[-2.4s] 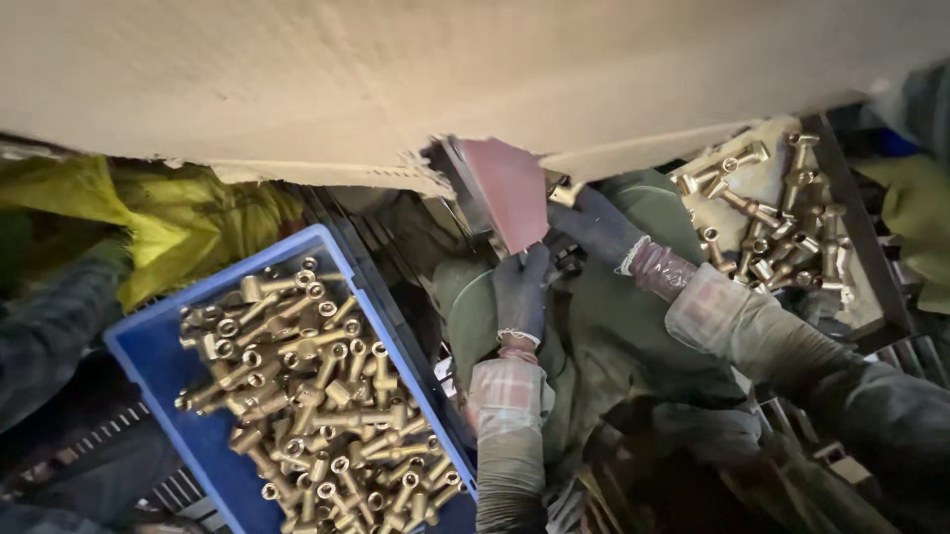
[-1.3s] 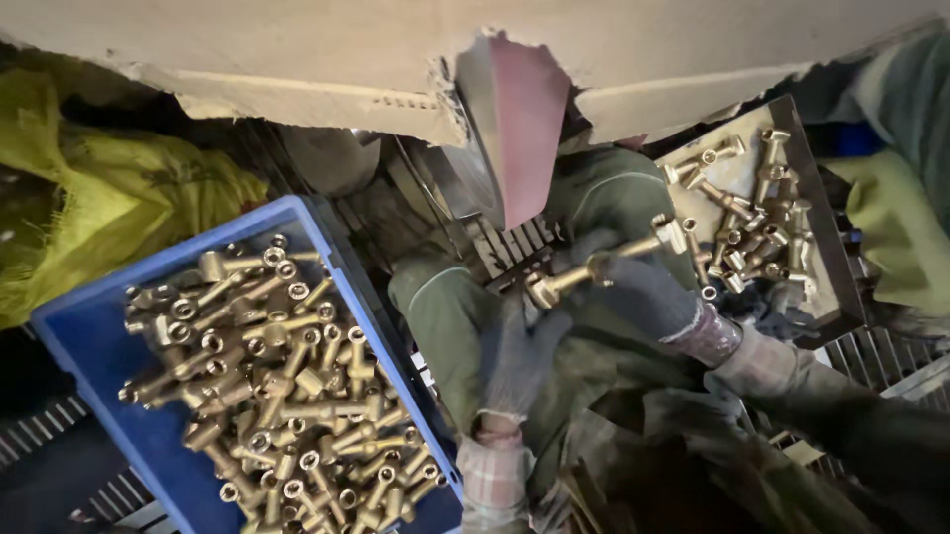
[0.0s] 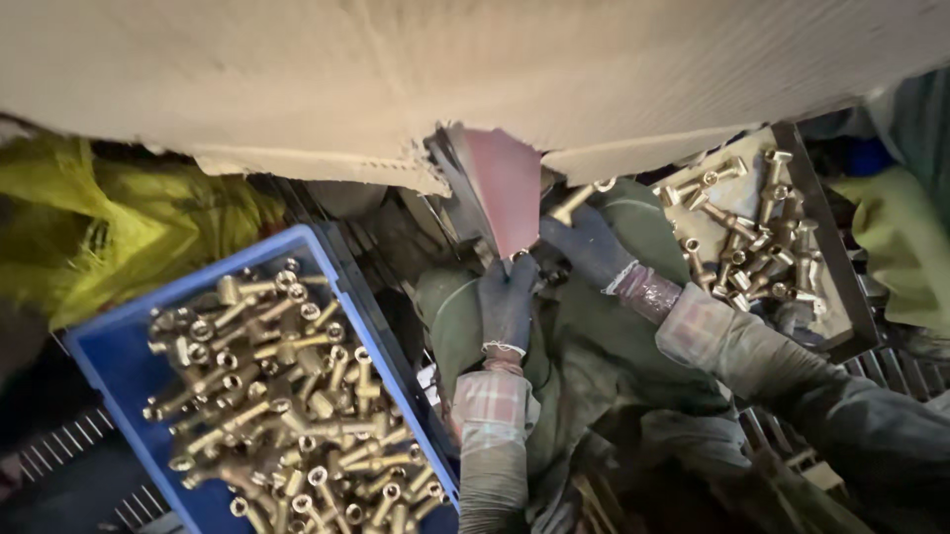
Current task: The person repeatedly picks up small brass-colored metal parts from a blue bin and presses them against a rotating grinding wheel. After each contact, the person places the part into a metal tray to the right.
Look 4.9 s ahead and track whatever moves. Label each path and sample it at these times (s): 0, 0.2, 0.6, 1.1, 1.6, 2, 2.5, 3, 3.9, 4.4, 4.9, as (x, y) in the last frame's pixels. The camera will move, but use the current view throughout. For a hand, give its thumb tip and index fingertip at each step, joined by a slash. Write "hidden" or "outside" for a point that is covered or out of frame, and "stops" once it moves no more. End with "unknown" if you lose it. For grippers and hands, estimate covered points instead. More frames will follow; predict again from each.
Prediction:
brass pipe fitting with T-shaped ends: (557, 218) (546, 218) (605, 245) hidden hidden hidden hidden hidden hidden hidden hidden
brass pipe fitting with T-shaped ends: hidden hidden hidden hidden hidden (403, 468) (615, 428) (565, 418) (531, 291) (543, 305) (534, 288)
left hand: (525, 253)/(529, 260) (523, 249)/(531, 255) (566, 298)/(557, 281) (477, 398)/(485, 384) (362, 411)/(354, 404) (418, 490)/(436, 478) (440, 413)/(416, 407) (488, 408)/(477, 378) (510, 263)/(516, 262) (511, 280)/(517, 267) (502, 255)/(509, 256)
right hand: (537, 219)/(540, 223) (534, 213)/(533, 204) (596, 273)/(583, 257) (690, 258)/(711, 261) (622, 293)/(629, 281) (558, 397)/(543, 364) (601, 404)/(576, 395) (561, 442)/(539, 416) (524, 312)/(530, 308) (533, 332)/(538, 320) (512, 280)/(505, 270)

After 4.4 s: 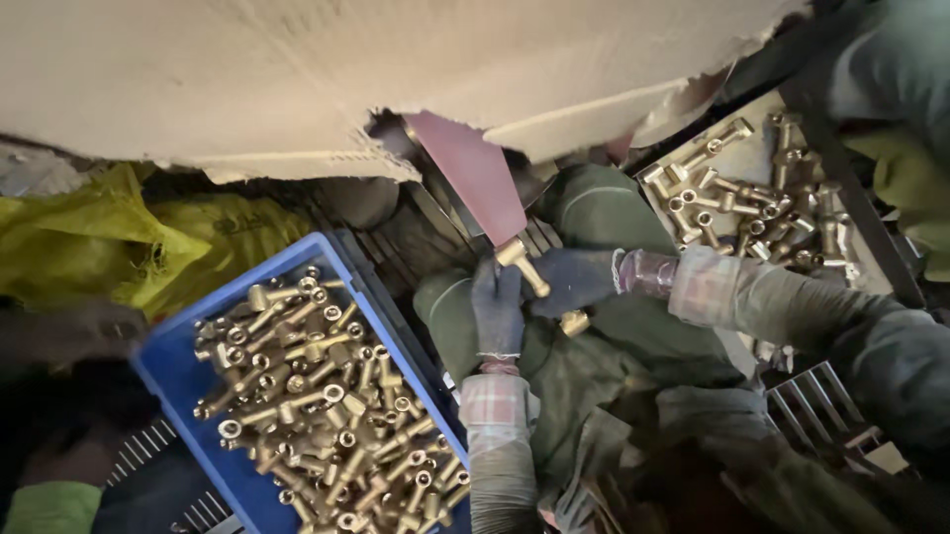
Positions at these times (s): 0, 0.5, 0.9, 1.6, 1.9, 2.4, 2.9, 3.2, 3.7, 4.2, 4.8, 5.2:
brass pipe fitting with T-shaped ends: (542, 288) (535, 273) (533, 279) (535, 261) (539, 278) (542, 278) (544, 279) (546, 279) (537, 266) (593, 337) (551, 299) (549, 283)
left hand: (509, 265)/(514, 253) (503, 244)/(510, 244) (505, 256)/(514, 250) (507, 243)/(512, 250) (510, 255)/(517, 251) (515, 255)/(521, 259) (515, 249)/(520, 253) (520, 259)/(515, 260) (509, 233)/(518, 230) (540, 317)/(522, 290) (530, 294)/(523, 273) (527, 252)/(528, 258)
right hand: (533, 314)/(538, 303) (512, 266)/(506, 258) (532, 301)/(538, 294) (518, 270)/(521, 268) (536, 298)/(541, 290) (536, 299)/(542, 294) (533, 297)/(534, 294) (542, 304)/(531, 290) (513, 266)/(507, 259) (587, 366)/(579, 360) (557, 324)/(554, 291) (541, 306)/(544, 290)

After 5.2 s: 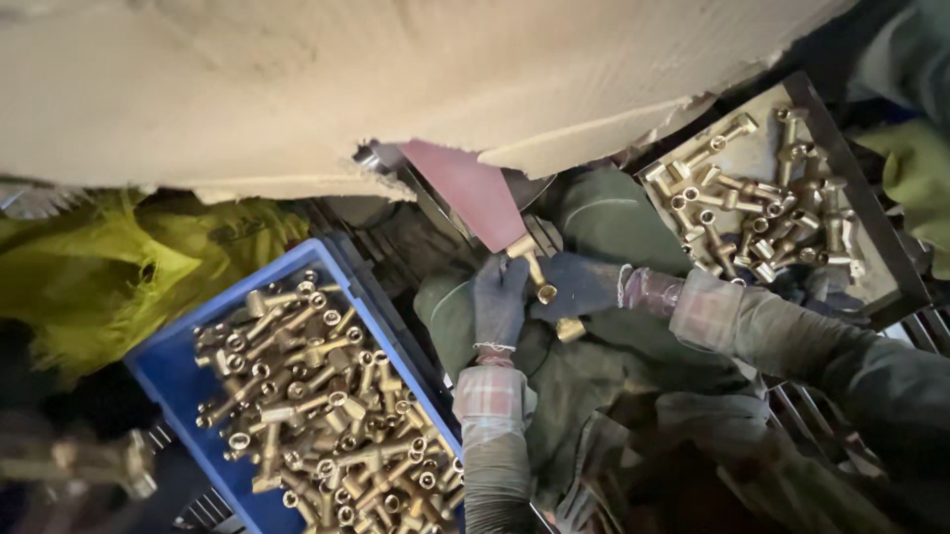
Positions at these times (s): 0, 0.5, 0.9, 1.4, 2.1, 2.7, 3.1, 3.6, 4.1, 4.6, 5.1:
brass pipe fitting with T-shaped ends: (545, 291) (530, 269) (544, 294) (531, 271) (541, 301) (526, 273) (543, 300) (523, 263) (589, 359) (513, 344) (566, 232)
left hand: (522, 259)/(523, 265) (506, 247)/(517, 243) (514, 266)/(515, 275) (507, 253)/(513, 263) (509, 273)/(509, 284) (508, 263)/(512, 264) (508, 275)/(511, 286) (500, 251)/(509, 259) (527, 357)/(519, 320) (516, 358)/(475, 326) (534, 282)/(535, 275)
right hand: (537, 314)/(540, 297) (504, 267)/(507, 271) (531, 320)/(533, 305) (517, 296)/(526, 298) (530, 327)/(529, 302) (519, 297)/(523, 293) (535, 320)/(542, 296) (518, 285)/(528, 285) (599, 395)/(568, 377) (558, 365)/(536, 340) (554, 252)/(549, 246)

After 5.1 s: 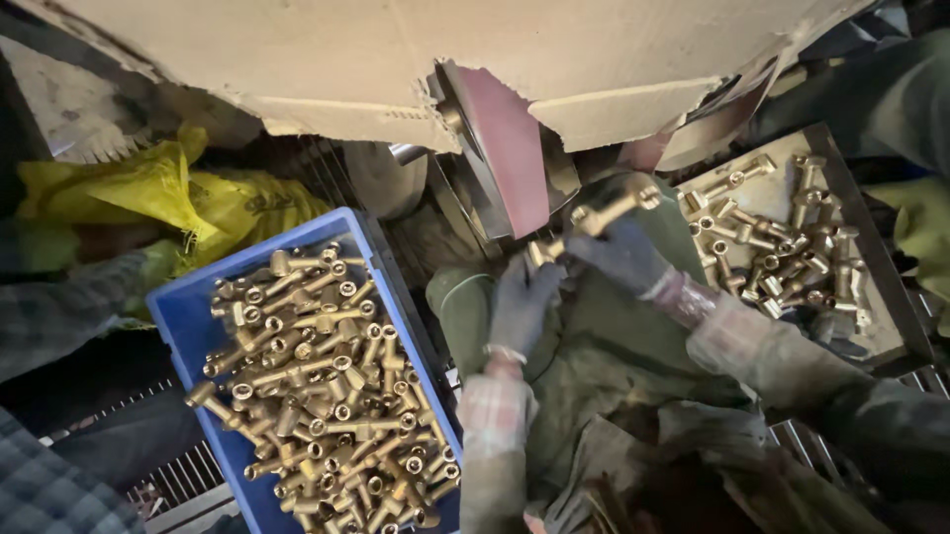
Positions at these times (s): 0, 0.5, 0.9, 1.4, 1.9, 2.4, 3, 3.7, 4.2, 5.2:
brass pipe fitting with T-shaped ends: (588, 224) (556, 204) (557, 199) (605, 259) (608, 268) (576, 202) (578, 199) (596, 242) (600, 283) (546, 279)
left hand: (552, 267)/(553, 262) (539, 230)/(543, 238) (540, 223)/(547, 230) (560, 295)/(543, 265) (559, 299)/(560, 286) (544, 245)/(551, 246) (540, 238)/(543, 243) (553, 288)/(538, 268) (542, 308)/(535, 286) (525, 255)/(526, 265)
right hand: (574, 242)/(569, 238) (546, 205)/(546, 191) (545, 192)/(542, 174) (608, 250)/(576, 257) (609, 282)/(583, 260) (561, 216)/(562, 225) (561, 206)/(562, 220) (580, 258)/(565, 243) (575, 305)/(580, 283) (534, 297)/(532, 287)

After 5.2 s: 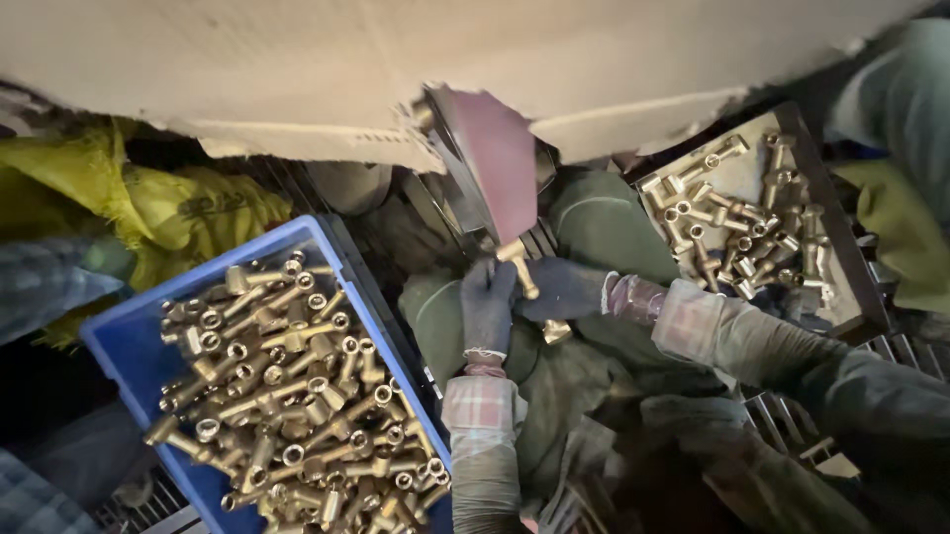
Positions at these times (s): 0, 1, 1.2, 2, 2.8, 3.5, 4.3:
brass pipe fitting with T-shaped ends: (531, 289) (534, 283) (545, 292) (529, 274) (526, 268) (531, 287) (577, 342)
left hand: (508, 265)/(510, 275) (512, 254)/(518, 254) (520, 261)/(523, 263) (504, 248)/(511, 255) (498, 243)/(508, 245) (504, 264)/(512, 278) (535, 329)/(524, 316)
right hand: (521, 309)/(517, 298) (523, 301)/(524, 296) (532, 308)/(530, 298) (520, 297)/(521, 292) (510, 268)/(504, 270) (526, 309)/(529, 302) (568, 371)/(564, 357)

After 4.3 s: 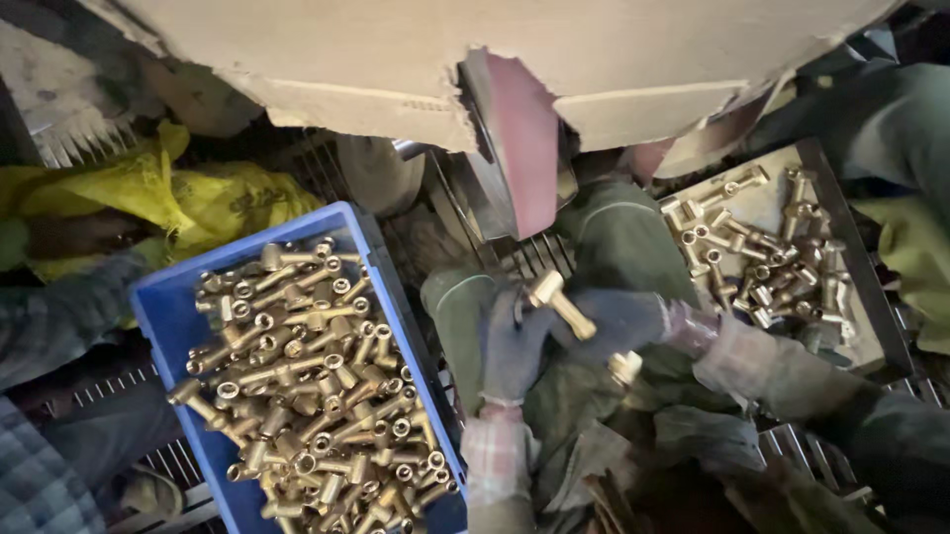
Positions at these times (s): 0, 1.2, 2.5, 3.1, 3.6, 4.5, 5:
brass pipe fitting with T-shaped ends: (585, 328) (551, 283) (546, 257) (562, 281) (550, 254) (569, 363) (574, 348)
left hand: (545, 311)/(535, 299) (526, 256)/(532, 262) (522, 244)/(528, 255) (538, 256)/(534, 259) (529, 242)/(535, 238) (476, 342)/(460, 318) (559, 367)/(537, 319)
right hand: (574, 356)/(571, 343) (536, 304)/(534, 295) (534, 277)/(541, 279) (550, 303)/(552, 286) (531, 269)/(530, 268) (562, 392)/(556, 370) (612, 396)/(594, 393)

